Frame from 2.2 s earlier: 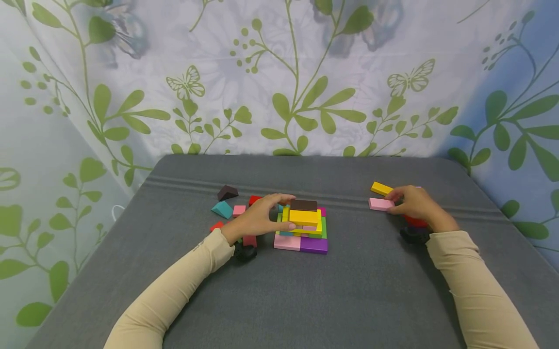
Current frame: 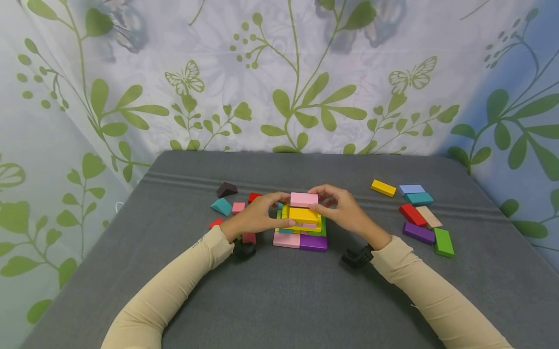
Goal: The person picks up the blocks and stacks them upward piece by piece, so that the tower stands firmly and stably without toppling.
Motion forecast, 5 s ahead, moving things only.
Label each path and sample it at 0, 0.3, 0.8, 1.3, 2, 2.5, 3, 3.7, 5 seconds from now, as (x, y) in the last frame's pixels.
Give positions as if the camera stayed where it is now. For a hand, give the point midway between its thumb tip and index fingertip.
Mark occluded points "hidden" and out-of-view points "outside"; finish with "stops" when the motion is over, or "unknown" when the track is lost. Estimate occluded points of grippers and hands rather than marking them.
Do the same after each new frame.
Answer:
purple rectangular block: (418, 233) (418, 233) (418, 233) (418, 233) (410, 232) (373, 215) (333, 209) (305, 212) (305, 210)
right hand: (315, 202) (320, 199) (368, 210) (420, 222) (424, 234) (385, 220) (348, 215) (320, 218) (320, 208)

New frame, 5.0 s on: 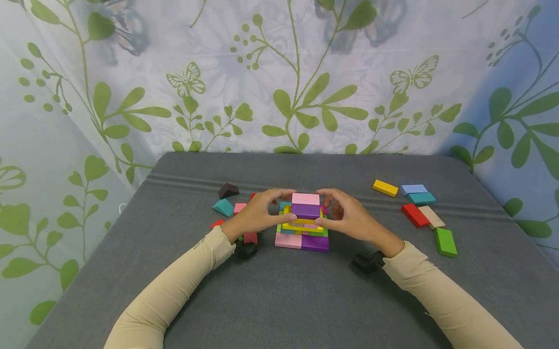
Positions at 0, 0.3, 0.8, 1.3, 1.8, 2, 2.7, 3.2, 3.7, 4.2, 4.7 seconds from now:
green rectangular block: (445, 241) (445, 241) (445, 241) (445, 241) (442, 242) (429, 239) (385, 212) (347, 203) (324, 196) (306, 195) (306, 196)
right hand: (321, 208) (342, 205) (405, 212) (448, 226) (444, 238) (440, 240) (399, 216) (361, 206) (336, 198) (319, 197) (318, 198)

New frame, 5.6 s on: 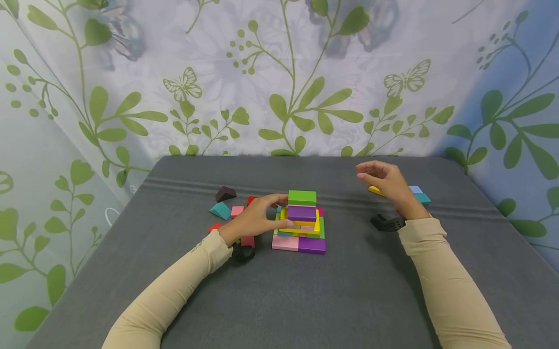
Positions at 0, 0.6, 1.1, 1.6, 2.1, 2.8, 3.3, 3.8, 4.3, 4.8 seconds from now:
yellow rectangular block: (376, 190) (376, 190) (378, 189) (358, 176) (336, 178) (309, 205) (305, 210) stops
right hand: (361, 173) (391, 187) (388, 190) (368, 179) (347, 181) (321, 207) (316, 214) (315, 211) (318, 206) (320, 204)

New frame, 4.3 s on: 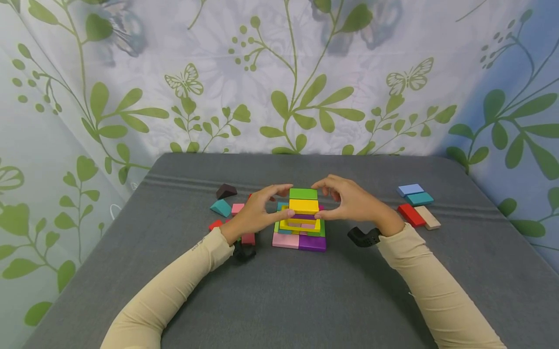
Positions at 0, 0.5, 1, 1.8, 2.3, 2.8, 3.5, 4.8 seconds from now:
red rectangular block: (411, 214) (411, 214) (411, 214) (408, 216) (402, 221) (384, 219) (340, 187) (304, 189)
right hand: (319, 204) (322, 203) (373, 202) (410, 212) (408, 218) (397, 221) (354, 194) (319, 191)

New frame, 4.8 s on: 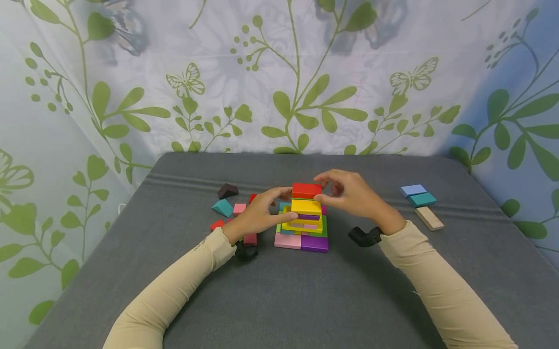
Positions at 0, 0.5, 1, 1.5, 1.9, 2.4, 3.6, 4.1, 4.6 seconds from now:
tan wooden rectangular block: (430, 218) (430, 218) (430, 218) (429, 218) (417, 220) (391, 217) (321, 206) (307, 206) (306, 204)
right hand: (321, 192) (363, 194) (413, 203) (433, 212) (424, 217) (401, 220) (329, 211) (319, 211) (318, 203)

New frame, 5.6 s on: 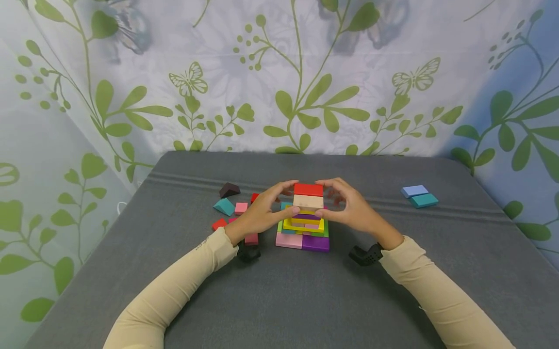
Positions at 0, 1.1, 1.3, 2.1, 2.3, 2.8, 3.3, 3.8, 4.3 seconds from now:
small green square block: hidden (235, 239) (235, 239) (265, 197) (284, 187) (302, 185) stops
left hand: (303, 194) (250, 225) (240, 236) (268, 203) (287, 191) (305, 188) (303, 183) (305, 184) (274, 207)

